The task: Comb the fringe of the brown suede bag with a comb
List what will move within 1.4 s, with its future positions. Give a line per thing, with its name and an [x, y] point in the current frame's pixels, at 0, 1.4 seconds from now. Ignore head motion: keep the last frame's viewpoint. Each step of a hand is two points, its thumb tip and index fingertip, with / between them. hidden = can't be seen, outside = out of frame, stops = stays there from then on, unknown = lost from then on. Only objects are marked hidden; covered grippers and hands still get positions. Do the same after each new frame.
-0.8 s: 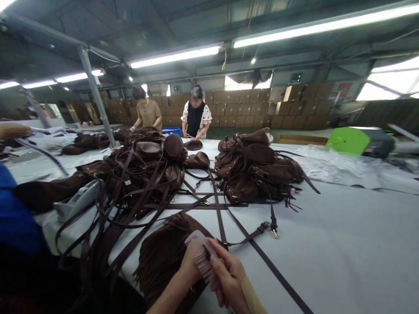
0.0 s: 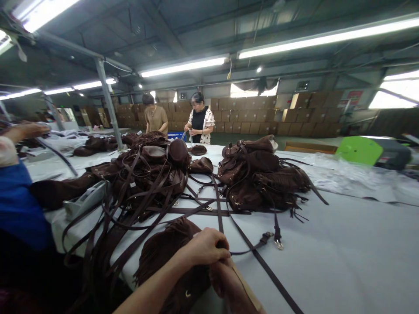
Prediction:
brown suede fringed bag: [172, 263] [174, 244]
left hand: [229, 251]/[230, 243] [207, 223]/[208, 222]
right hand: [207, 251]/[207, 261] [257, 273]/[250, 262]

